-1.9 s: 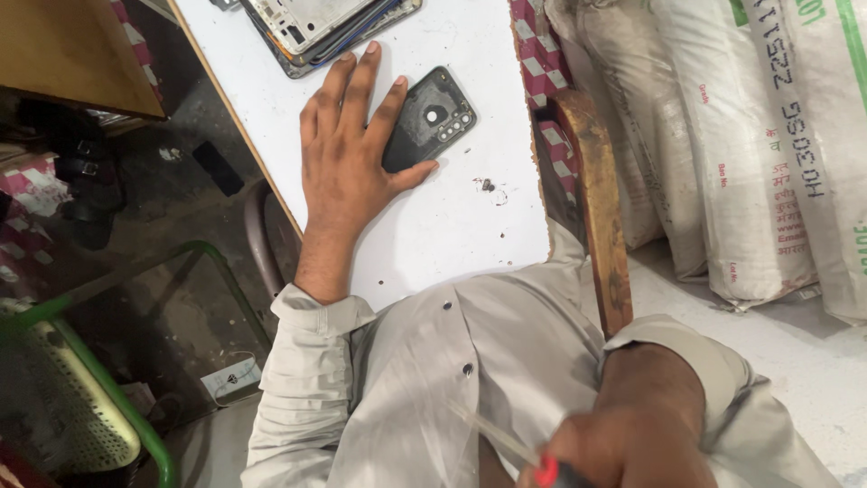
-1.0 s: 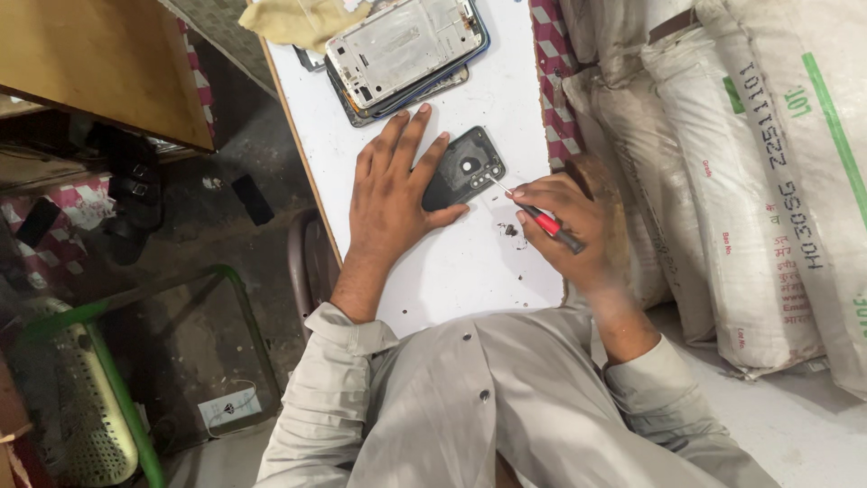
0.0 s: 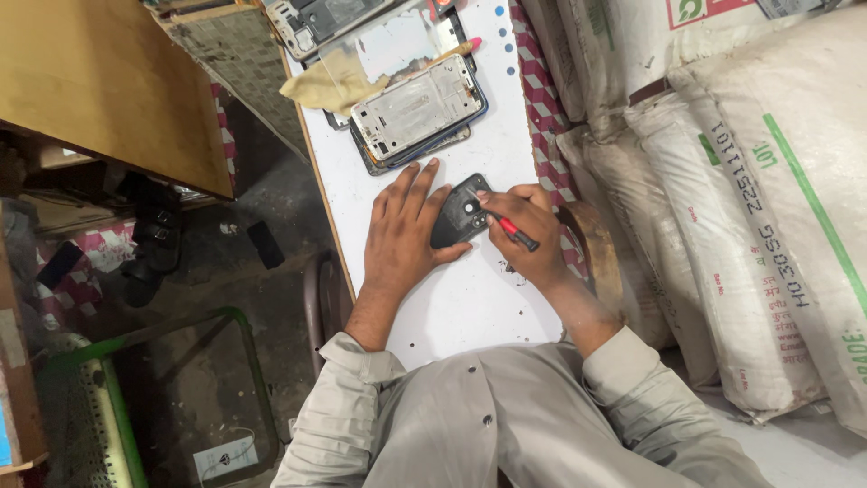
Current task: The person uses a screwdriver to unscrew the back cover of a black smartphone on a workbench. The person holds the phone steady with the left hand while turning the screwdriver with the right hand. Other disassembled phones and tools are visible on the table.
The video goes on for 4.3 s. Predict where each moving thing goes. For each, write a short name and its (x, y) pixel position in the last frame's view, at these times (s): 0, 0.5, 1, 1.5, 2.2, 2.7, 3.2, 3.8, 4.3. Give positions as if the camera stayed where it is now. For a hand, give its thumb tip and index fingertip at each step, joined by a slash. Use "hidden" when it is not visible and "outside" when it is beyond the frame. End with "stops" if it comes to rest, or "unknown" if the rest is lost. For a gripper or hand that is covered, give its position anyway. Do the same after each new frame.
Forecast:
red and black screwdriver: (507, 225) (503, 227) (505, 225) (502, 231) (493, 235) (492, 236) (486, 246) (487, 240) (490, 240)
left hand: (465, 253)/(445, 190) (465, 254)/(446, 189) (465, 255)/(445, 189) (466, 254)/(445, 190) (463, 256)/(438, 179) (461, 255)/(433, 175) (460, 254)/(433, 173) (459, 256)/(437, 174) (458, 255)/(442, 180)
right hand: (489, 220)/(481, 203) (487, 221)/(480, 200) (487, 218)/(480, 201) (485, 226)/(476, 207) (479, 230)/(469, 213) (478, 232)/(466, 213) (478, 241)/(460, 222) stops

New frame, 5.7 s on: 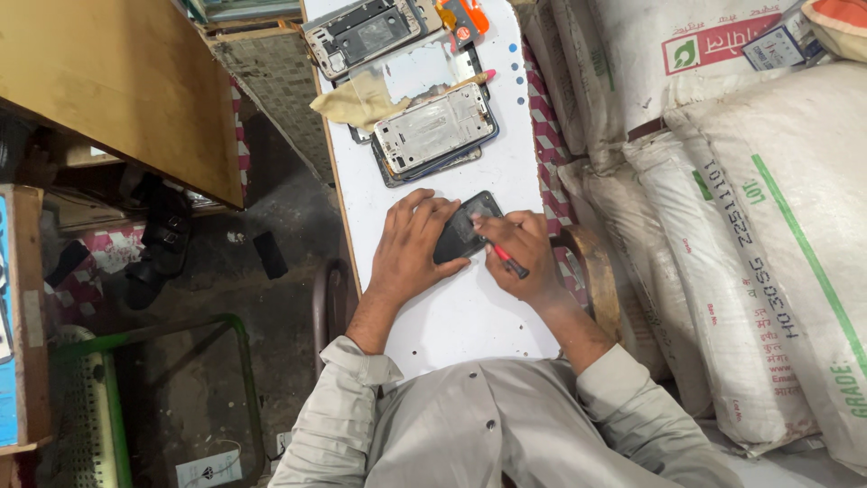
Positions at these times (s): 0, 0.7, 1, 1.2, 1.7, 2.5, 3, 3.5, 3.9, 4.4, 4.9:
red and black screwdriver: (500, 252) (505, 254) (502, 261) (504, 258) (498, 267) (498, 270) (506, 263) (512, 252) (513, 249) (517, 244) (518, 243)
right hand: (489, 254)/(474, 233) (492, 254)/(477, 237) (493, 257)/(476, 239) (492, 257)/(476, 240) (487, 259)/(474, 243) (493, 256)/(480, 239) (495, 252)/(480, 237) (496, 245)/(482, 229) (502, 244)/(486, 226) stops

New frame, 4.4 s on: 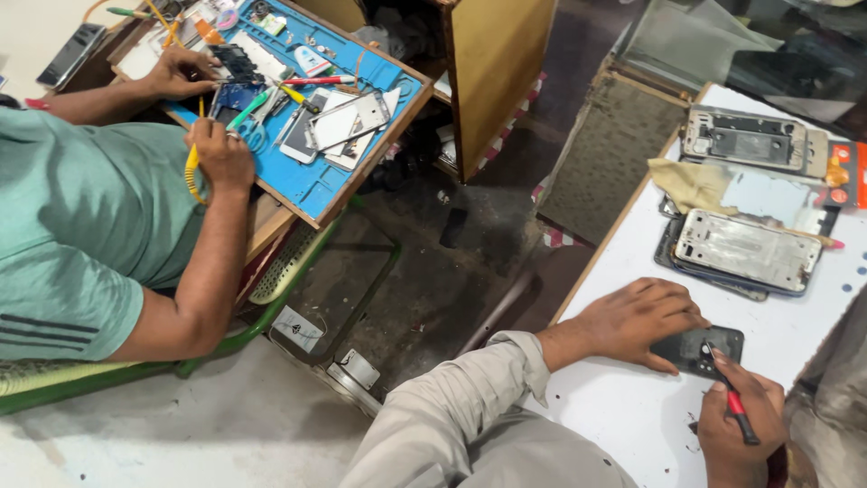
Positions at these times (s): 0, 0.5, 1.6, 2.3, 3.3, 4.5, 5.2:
red and black screwdriver: (734, 401) (732, 402) (720, 400) (708, 399) (727, 397) (741, 402) (732, 402)
right hand: (720, 388)/(717, 364) (718, 387)/(714, 366) (705, 384)/(715, 360) (702, 381)/(716, 356) (724, 384)/(744, 363) (732, 386)/(747, 363) (726, 388)/(738, 365)

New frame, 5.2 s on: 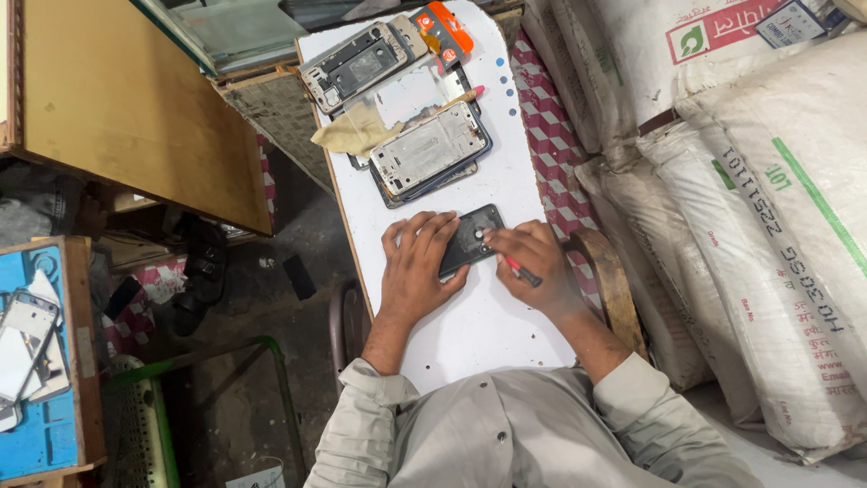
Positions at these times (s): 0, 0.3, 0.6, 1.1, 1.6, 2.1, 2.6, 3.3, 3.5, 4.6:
red and black screwdriver: (512, 263) (519, 253) (507, 266) (495, 277) (513, 277) (518, 265) (525, 251) (533, 237) (531, 247) (515, 262)
right hand: (504, 255)/(491, 237) (503, 254)/(492, 236) (496, 261)/(481, 241) (489, 267)/(472, 245) (501, 267)/(481, 255) (504, 257)/(488, 245) (478, 231)/(467, 226) (506, 226)/(491, 216) (510, 248)/(494, 236) (496, 258)/(483, 243)

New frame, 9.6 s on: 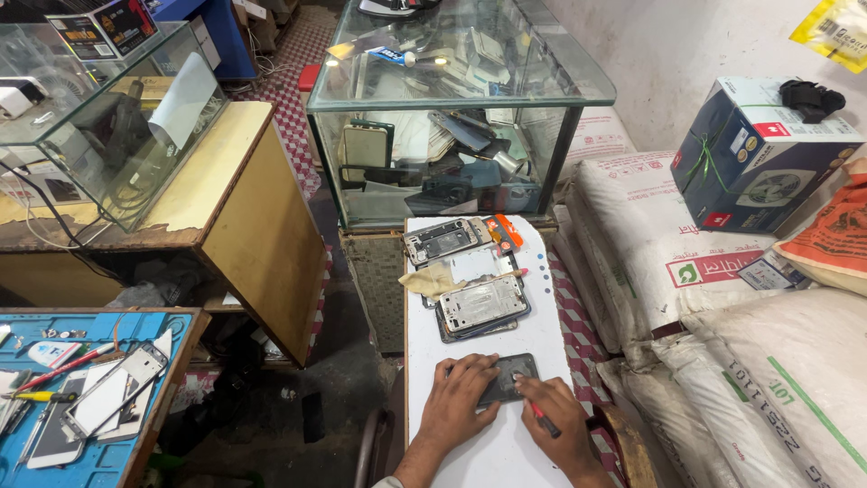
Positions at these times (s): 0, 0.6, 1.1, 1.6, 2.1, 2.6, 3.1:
red and black screwdriver: (538, 412) (530, 422) (533, 421) (535, 417) (538, 416) (530, 428) (527, 429)

